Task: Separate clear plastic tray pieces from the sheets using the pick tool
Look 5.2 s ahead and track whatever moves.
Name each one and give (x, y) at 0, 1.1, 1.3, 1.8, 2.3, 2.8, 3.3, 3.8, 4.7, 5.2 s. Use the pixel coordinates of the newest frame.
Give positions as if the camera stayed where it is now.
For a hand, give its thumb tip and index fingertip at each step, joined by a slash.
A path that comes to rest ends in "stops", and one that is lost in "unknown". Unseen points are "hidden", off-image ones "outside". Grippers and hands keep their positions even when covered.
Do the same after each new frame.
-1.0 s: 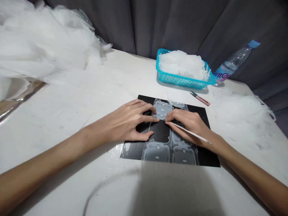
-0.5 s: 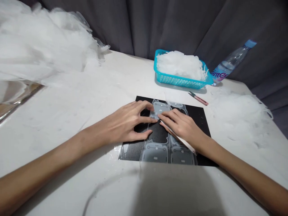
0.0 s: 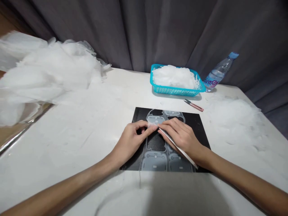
white pick tool: (179, 149) (187, 138) (190, 138) (189, 133) (176, 120) (171, 111) (177, 119) (177, 122) (179, 125) (194, 125)
clear plastic tray piece: (155, 121) (155, 124) (154, 132) (155, 131) (156, 133) (160, 130) (152, 128) (148, 128) (152, 136) (152, 133)
left hand: (158, 127)/(154, 135) (153, 116)/(151, 125) (157, 125)/(153, 125) (157, 127)/(154, 121) (157, 128)/(153, 123) (152, 137)/(154, 141) (150, 121)/(145, 123) (159, 128)/(149, 121) (163, 134)/(151, 126) (160, 133)/(152, 129)
right hand: (161, 131)/(159, 127) (160, 135)/(158, 136) (164, 141)/(156, 134) (170, 123)/(165, 124) (154, 120)/(156, 124) (161, 108)/(163, 110) (161, 122)/(160, 123) (161, 124)/(156, 126) (163, 114)/(162, 116) (165, 127)/(165, 123)

